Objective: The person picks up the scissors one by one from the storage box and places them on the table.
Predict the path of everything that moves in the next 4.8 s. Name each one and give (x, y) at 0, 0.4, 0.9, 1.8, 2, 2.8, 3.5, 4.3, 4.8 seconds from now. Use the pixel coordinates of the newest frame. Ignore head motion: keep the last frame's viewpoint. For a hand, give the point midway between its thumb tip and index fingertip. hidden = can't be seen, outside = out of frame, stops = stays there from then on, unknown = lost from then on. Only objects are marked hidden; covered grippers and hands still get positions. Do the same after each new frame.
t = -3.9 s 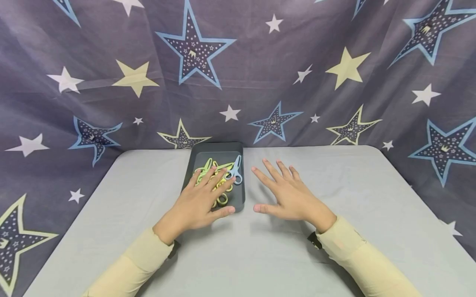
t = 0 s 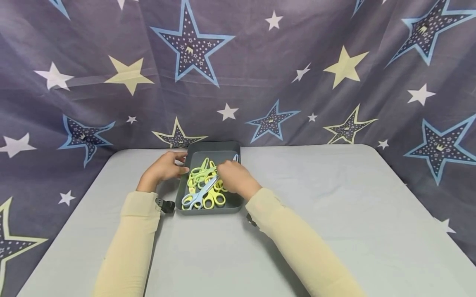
blue scissors: (235, 158) (234, 160) (227, 157) (228, 155) (228, 155) (226, 153) (224, 152) (235, 145) (251, 143)
right hand: (218, 177) (217, 178) (215, 174) (216, 171) (216, 172) (212, 169) (211, 168) (225, 161) (242, 159)

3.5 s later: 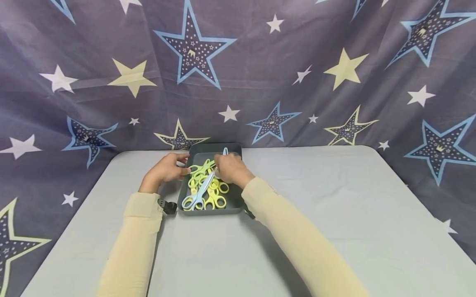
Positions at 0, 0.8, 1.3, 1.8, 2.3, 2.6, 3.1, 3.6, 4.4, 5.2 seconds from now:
blue scissors: (225, 153) (237, 146) (253, 144) (266, 147) (269, 154) (268, 157) (266, 162) (267, 163) stops
right hand: (213, 169) (226, 162) (243, 160) (256, 162) (259, 167) (257, 168) (258, 168) (255, 164) (234, 166) (199, 182)

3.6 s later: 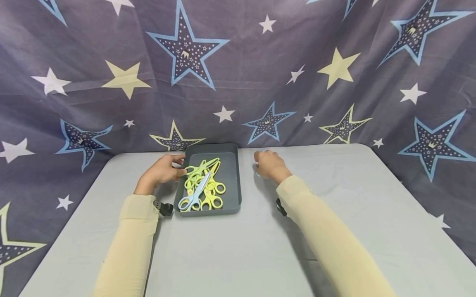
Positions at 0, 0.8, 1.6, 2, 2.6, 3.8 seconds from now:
blue scissors: (197, 194) (197, 194) (197, 194) (185, 203) (199, 188) (209, 175)
right hand: (251, 164) (229, 166) (194, 183) (184, 190) (180, 198) (193, 187)

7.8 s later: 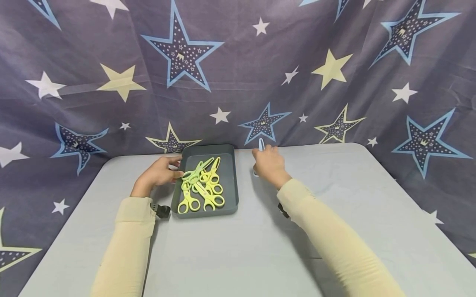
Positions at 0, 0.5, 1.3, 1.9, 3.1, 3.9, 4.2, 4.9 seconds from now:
blue scissors: (262, 148) (272, 149) (276, 154) (274, 161) (278, 166) stops
right hand: (250, 159) (261, 159) (268, 166) (269, 169) (233, 159) (205, 191) (200, 198) (201, 203)

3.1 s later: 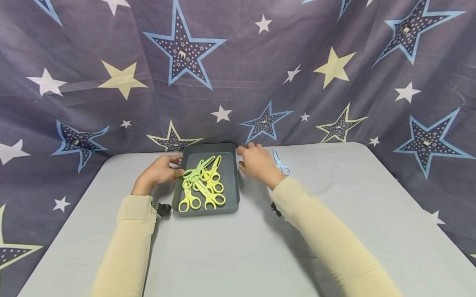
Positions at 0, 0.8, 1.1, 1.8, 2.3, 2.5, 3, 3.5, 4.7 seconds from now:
yellow scissors: (209, 196) (209, 196) (209, 196) (205, 194) (204, 192) (204, 192) (205, 189) (209, 184) (210, 180)
right hand: (234, 157) (206, 190) (201, 197) (202, 202) (206, 200) (206, 200) (207, 201) (208, 194) (208, 189)

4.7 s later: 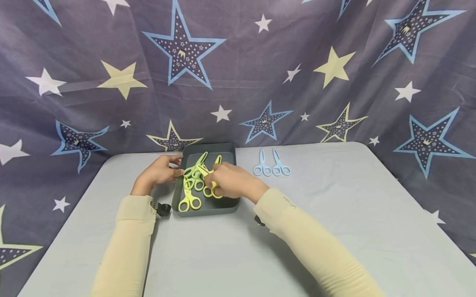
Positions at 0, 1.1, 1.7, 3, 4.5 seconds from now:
yellow scissors: (210, 180) (235, 162) (255, 161) (294, 160) (298, 167)
right hand: (208, 189) (230, 173) (250, 169) (286, 166) (276, 154)

